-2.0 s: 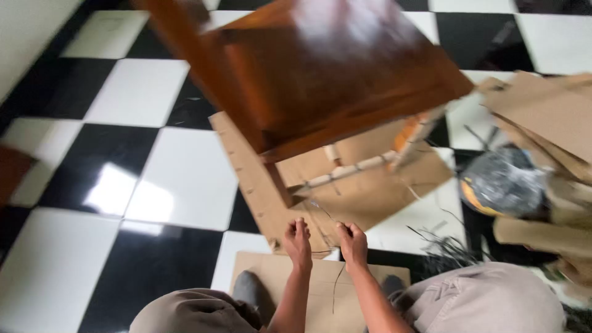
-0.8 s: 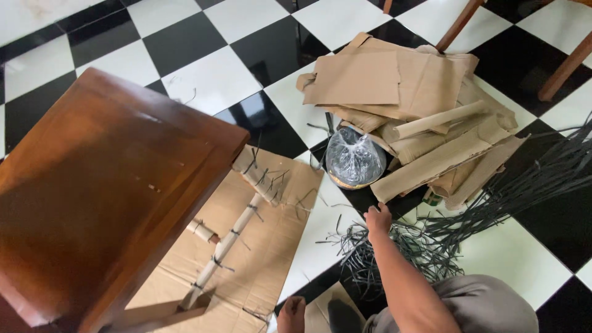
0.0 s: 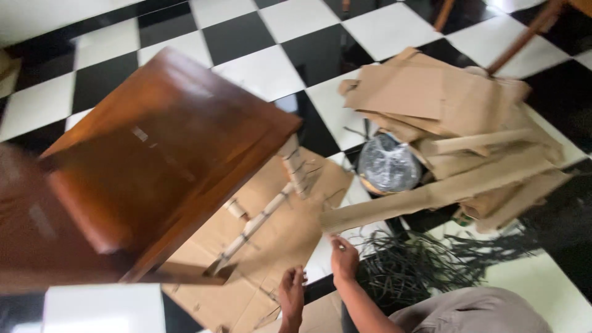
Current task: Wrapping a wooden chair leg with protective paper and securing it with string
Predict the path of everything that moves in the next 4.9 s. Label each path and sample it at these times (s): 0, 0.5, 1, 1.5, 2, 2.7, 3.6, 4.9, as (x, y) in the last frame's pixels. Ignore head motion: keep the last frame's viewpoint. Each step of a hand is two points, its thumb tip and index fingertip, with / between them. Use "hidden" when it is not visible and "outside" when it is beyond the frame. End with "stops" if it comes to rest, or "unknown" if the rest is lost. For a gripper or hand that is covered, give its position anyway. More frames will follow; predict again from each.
brown corrugated paper strip: (435, 192) (237, 278) outside outside (107, 307) (115, 293) (126, 286) (125, 290)
piece of black string: hidden hidden hidden hidden (173, 255) (176, 250) (179, 258) (122, 270)
left hand: (299, 269)/(305, 271) (217, 294)/(226, 275) outside/(117, 315) (159, 290)/(131, 281) (155, 270)/(127, 258) (159, 276)/(119, 256) (169, 254)/(154, 251) (172, 271)/(138, 247)
right hand: (334, 242)/(330, 239) (235, 296)/(231, 290) outside (162, 278)/(154, 275) (183, 266)/(179, 262) (178, 266)/(174, 253) (180, 255)/(183, 240) (131, 294)/(152, 256)

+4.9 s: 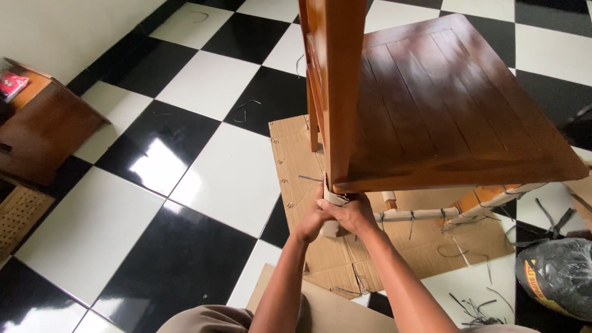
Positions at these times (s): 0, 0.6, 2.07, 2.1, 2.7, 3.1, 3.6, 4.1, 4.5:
piece of black string: (313, 179) (312, 192) (330, 213) (330, 212) (329, 215) (327, 215) (326, 209) (329, 212) (329, 220)
left hand: (344, 214)/(331, 172) (317, 188)/(318, 186) (323, 215)/(325, 215) (323, 215)/(324, 216) (323, 222)/(323, 222) (329, 226)/(325, 221) (324, 214)/(324, 213) (328, 212)/(328, 214) (324, 210)/(327, 218)
right hand: (314, 205)/(334, 187) (321, 203)/(339, 197) (322, 235)/(323, 234) (321, 236)/(322, 233) (334, 232)/(330, 238) (325, 210)/(326, 212) (328, 210)/(329, 214) (331, 223)/(332, 228) (333, 229)/(333, 234)

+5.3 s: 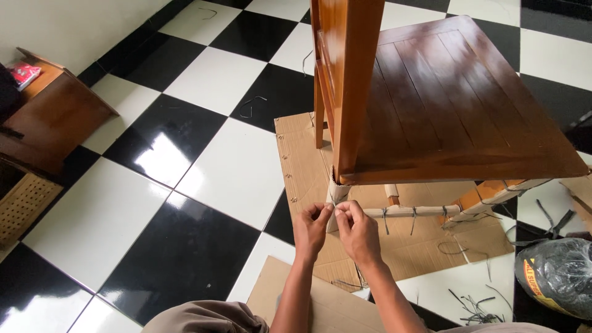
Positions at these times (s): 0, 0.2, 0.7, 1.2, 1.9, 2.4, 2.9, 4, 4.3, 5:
left hand: (333, 208)/(332, 212) (331, 212)/(330, 217) (312, 198)/(331, 204) (329, 202)/(330, 204) (327, 207)/(328, 207) (316, 186)/(317, 191) (320, 176)/(320, 180) (315, 195)/(314, 203) (336, 208)/(335, 213) (340, 216)/(342, 214)
right hand: (337, 215)/(338, 212) (340, 213)/(331, 209) (337, 209)/(334, 213) (339, 208)/(341, 206) (335, 210)/(332, 211) (348, 202)/(347, 201) (346, 211)/(337, 206) (345, 215)/(336, 214) (339, 221)/(333, 223) (334, 204)/(335, 207)

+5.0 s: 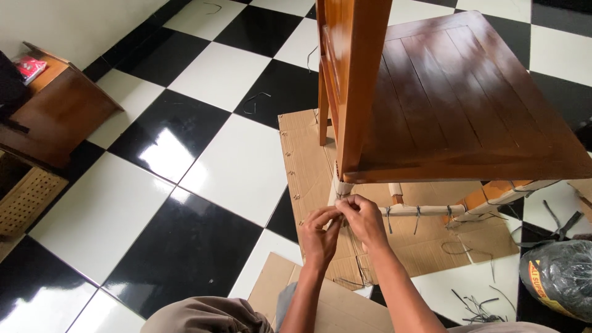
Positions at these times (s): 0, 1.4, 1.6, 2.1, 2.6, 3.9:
piece of black string: (339, 200) (335, 198) (335, 196) stops
left hand: (341, 216)/(344, 214) (314, 194)/(333, 199) (334, 197)/(335, 201) (335, 195)/(336, 202) (331, 196)/(336, 203) (334, 200)/(335, 198)

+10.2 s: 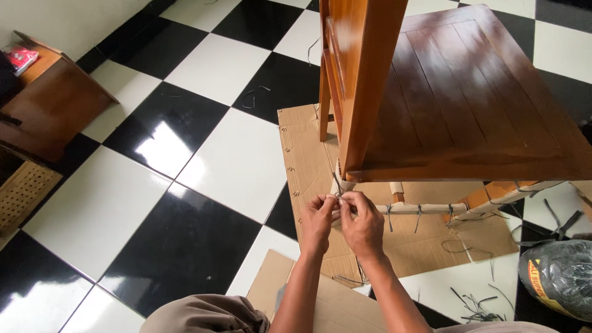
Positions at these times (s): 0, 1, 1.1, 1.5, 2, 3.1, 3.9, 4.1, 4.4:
left hand: (337, 199)/(338, 199) (333, 201)/(334, 198) (330, 198)/(332, 195) (326, 189)/(329, 189) (327, 186)/(330, 183) (343, 211)/(341, 216) (370, 296)/(368, 296) (377, 306)/(372, 305) (386, 315)/(383, 315)
right hand: (343, 201)/(341, 198) (340, 205)/(337, 202) (340, 204)/(339, 202) (346, 208)/(346, 210) (345, 217)/(340, 208) (348, 232)/(343, 231) (394, 277)/(390, 279) (419, 297)/(413, 296) (443, 325)/(440, 324)

